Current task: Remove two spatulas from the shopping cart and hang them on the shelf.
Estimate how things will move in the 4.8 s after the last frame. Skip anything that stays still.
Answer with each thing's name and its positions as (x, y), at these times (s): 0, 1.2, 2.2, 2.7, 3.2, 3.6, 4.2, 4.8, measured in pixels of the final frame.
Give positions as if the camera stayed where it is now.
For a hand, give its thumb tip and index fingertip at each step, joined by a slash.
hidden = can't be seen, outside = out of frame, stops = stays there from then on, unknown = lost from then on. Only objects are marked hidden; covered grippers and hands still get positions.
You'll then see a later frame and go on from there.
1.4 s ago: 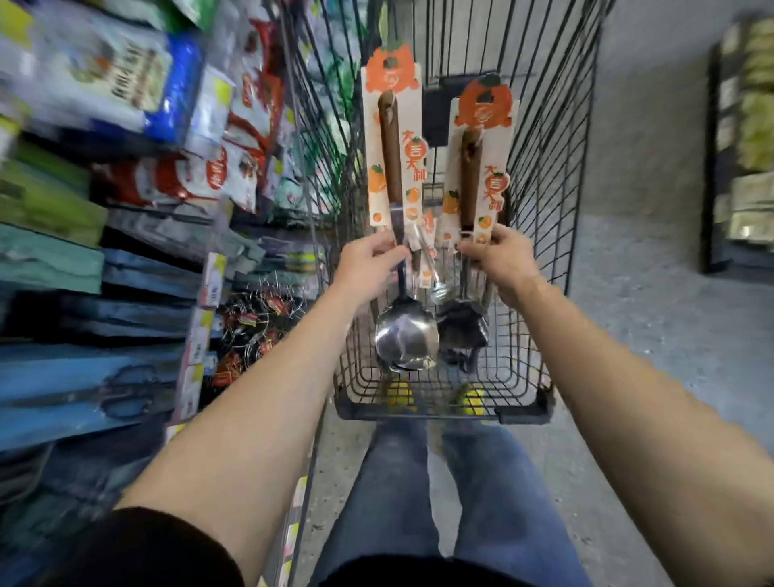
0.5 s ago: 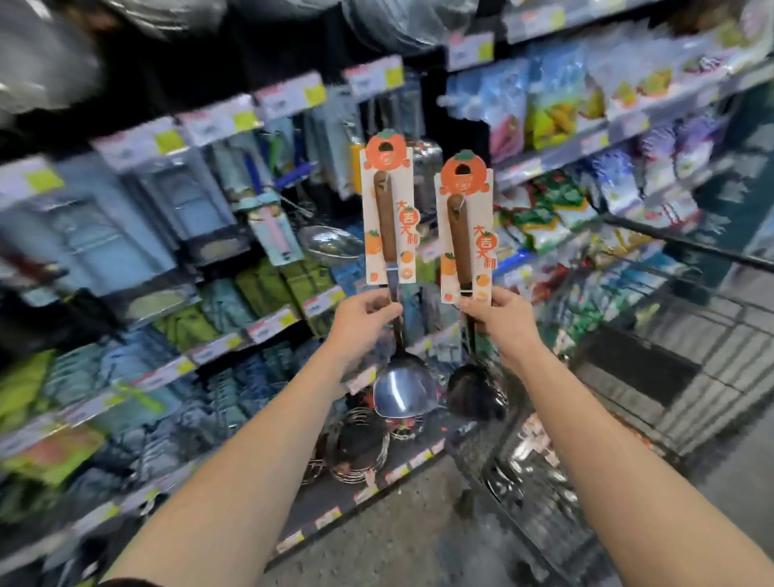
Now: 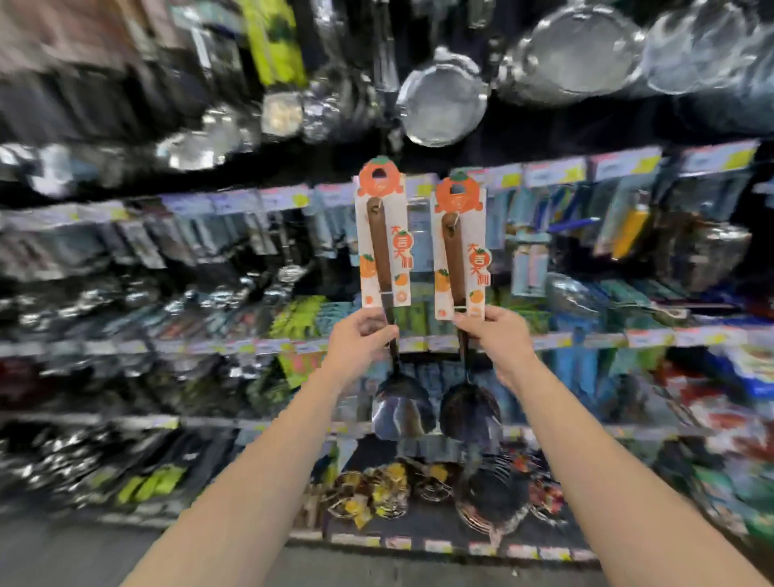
wooden-handled steel spatula on orange card: (462, 312) outside outside outside outside outside outside hidden
wooden-handled steel spatula on orange card: (389, 303) outside outside outside outside outside outside outside
left hand: (395, 329)/(389, 319) outside outside outside outside outside outside outside
right hand: (452, 321)/(454, 317) outside outside outside outside outside outside outside

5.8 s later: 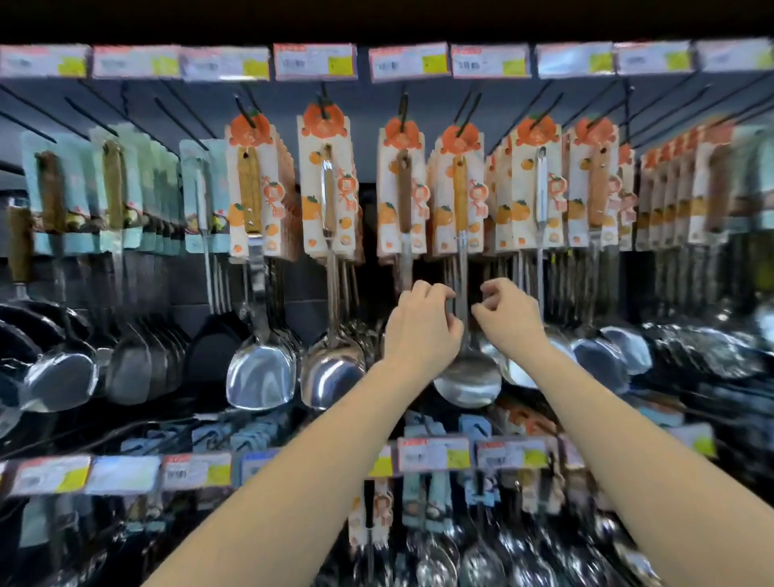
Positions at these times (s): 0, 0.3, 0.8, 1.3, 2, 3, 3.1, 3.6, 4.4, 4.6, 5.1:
left hand: (452, 313)/(450, 295) (585, 412)/(576, 389) outside unknown
right hand: (477, 304)/(481, 289) (658, 412)/(645, 394) outside unknown

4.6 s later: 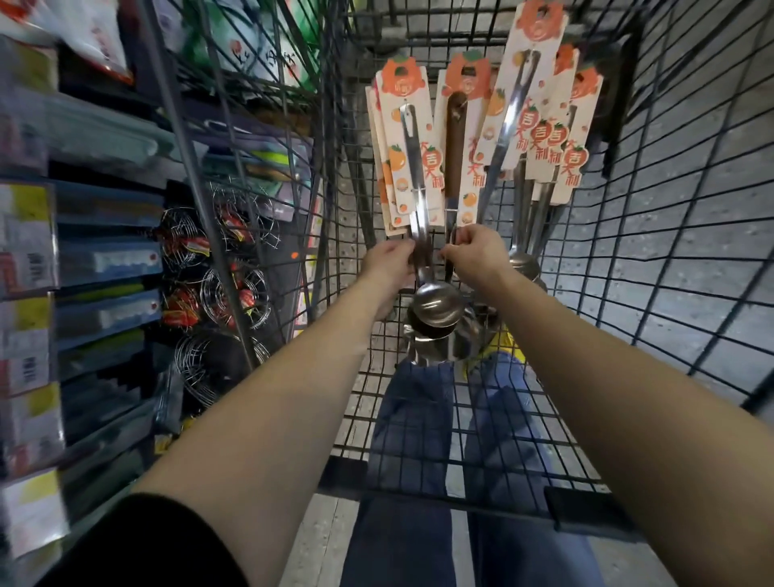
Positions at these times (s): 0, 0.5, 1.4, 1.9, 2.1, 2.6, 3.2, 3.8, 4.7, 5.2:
wooden-handled steel spatula on orange card: (451, 220) (485, 197) (564, 129) hidden hidden hidden hidden hidden hidden hidden
wooden-handled steel spatula on orange card: (403, 230) (401, 224) (421, 178) (297, 85) hidden hidden hidden hidden hidden hidden
left hand: (412, 246)/(418, 247) (401, 237)/(411, 244) (426, 215)/(430, 222) (341, 186)/(322, 158) unknown
right hand: (445, 250)/(454, 251) (479, 226)/(481, 219) (533, 188)/(534, 174) unknown

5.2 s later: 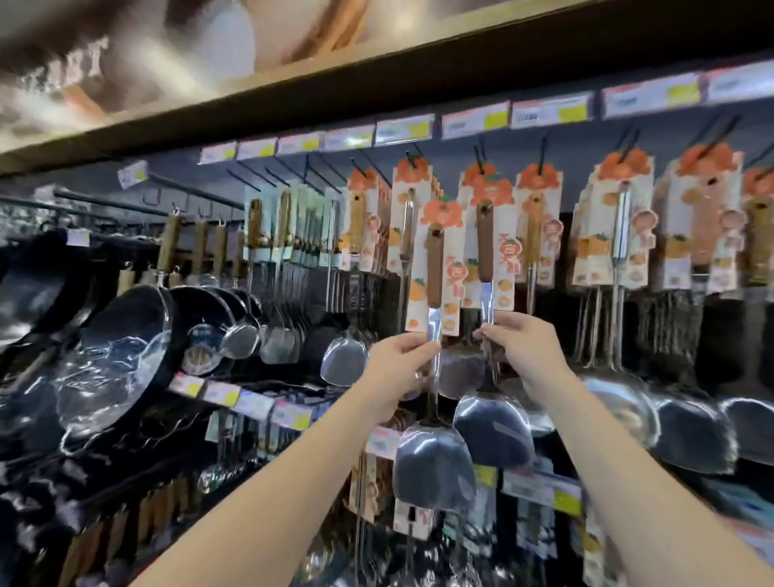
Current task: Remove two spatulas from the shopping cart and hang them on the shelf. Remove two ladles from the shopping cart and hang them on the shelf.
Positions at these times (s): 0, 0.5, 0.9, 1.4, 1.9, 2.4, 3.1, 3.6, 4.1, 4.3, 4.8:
wooden-handled steel spatula on orange card: (487, 315) (471, 271) (467, 282) (469, 296) hidden hidden hidden hidden hidden hidden hidden
wooden-handled steel spatula on orange card: (434, 339) (432, 314) (434, 311) (458, 312) (473, 282) (471, 282) (470, 281) (470, 281) hidden hidden hidden
left hand: (438, 345)/(444, 348) (432, 315)/(437, 315) (434, 313)/(439, 312) (458, 316)/(463, 315) (474, 282)/(481, 281) (471, 285)/(470, 283) (518, 309)/(517, 293) outside unknown
right hand: (484, 327)/(482, 325) (469, 287)/(465, 278) (465, 291)/(459, 287) (500, 279)/(497, 277) (466, 255)/(495, 220) (470, 255)/(491, 231) (562, 318)/(556, 296) outside unknown

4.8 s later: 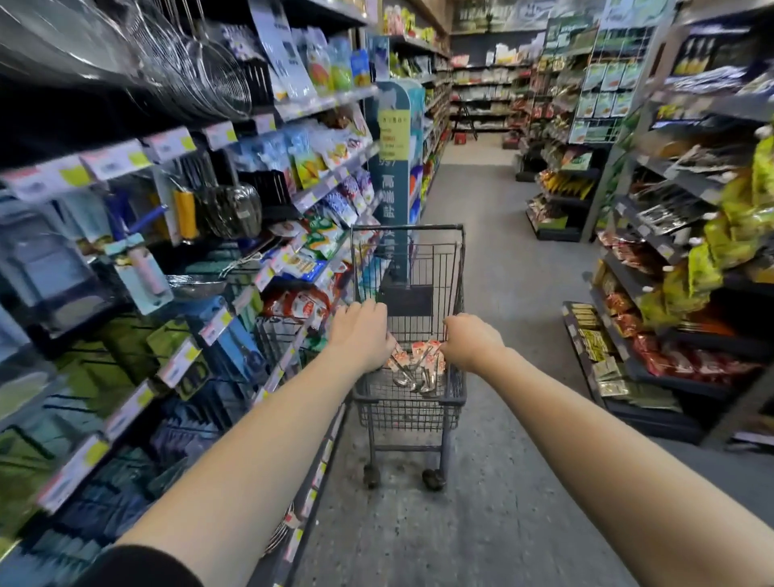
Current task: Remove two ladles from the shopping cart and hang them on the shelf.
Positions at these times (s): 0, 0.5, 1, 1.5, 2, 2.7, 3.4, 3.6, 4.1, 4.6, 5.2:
steel ladle on orange card: hidden (435, 371) (435, 371) (435, 371) (434, 370) (433, 364) (430, 367) (429, 365) (416, 331) (374, 276) (296, 290)
steel ladle on orange card: hidden (400, 364) (400, 364) (400, 364) (401, 363) (407, 361) (402, 364) (399, 360) (390, 325) (350, 280) (265, 334)
left hand: (391, 330)/(379, 315) (388, 313)/(380, 310) (406, 322)/(397, 324) (403, 352)/(399, 358) (407, 365)/(405, 371) (418, 369)/(411, 372) (409, 368)/(404, 371) (404, 367)/(402, 367) (394, 333)/(392, 331) (364, 289)/(360, 286) (294, 341)/(285, 343)
right hand: (447, 340)/(446, 333) (431, 324)/(432, 326) (440, 332)/(440, 337) (434, 353)/(436, 358) (432, 377)/(434, 379) (439, 372)/(436, 374) (433, 372)/(430, 374) (434, 368)/(432, 371) (419, 335)/(416, 336) (380, 284)/(379, 283) (308, 302)/(308, 303)

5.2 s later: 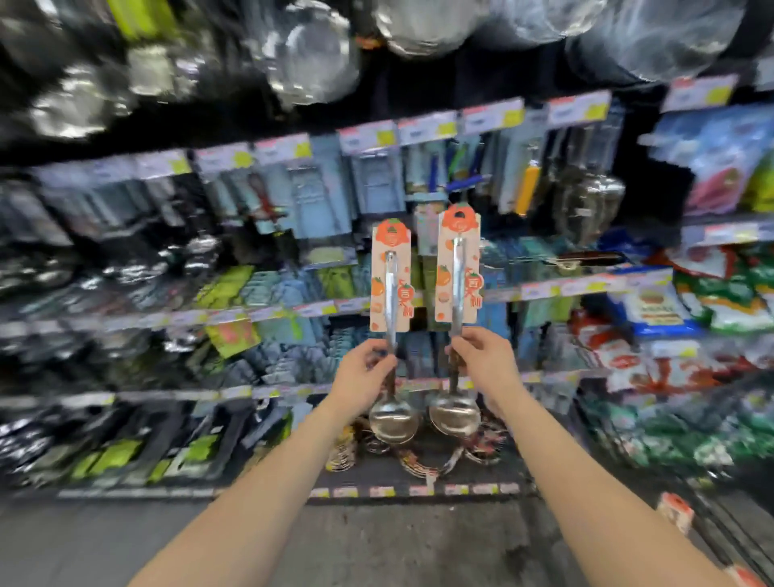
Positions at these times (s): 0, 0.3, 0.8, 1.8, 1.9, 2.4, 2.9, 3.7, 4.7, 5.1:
steel ladle on orange card: (457, 321) (277, 352) (108, 349) (110, 281) (109, 276) (115, 261) (127, 254) hidden hidden hidden
steel ladle on orange card: (391, 330) (200, 369) (7, 377) (54, 292) (62, 290) (68, 272) (76, 266) (114, 267) (129, 248) (154, 235)
left hand: (396, 357)/(394, 351) (208, 397)/(206, 388) (22, 401)/(28, 391) (52, 309)/(59, 305) (55, 305)/(64, 301) (65, 287)/(66, 284) (73, 283)/(72, 279) (97, 279)/(99, 277) (129, 266)/(131, 265) (149, 259)/(158, 248)
right hand: (454, 341)/(447, 341) (272, 372)/(265, 380) (108, 367)/(102, 378) (102, 287)/(102, 294) (101, 282)/(101, 288) (106, 265)/(104, 273) (120, 258)/(115, 266) (135, 243)/(137, 236) (119, 224)/(126, 216) (143, 211)/(152, 208)

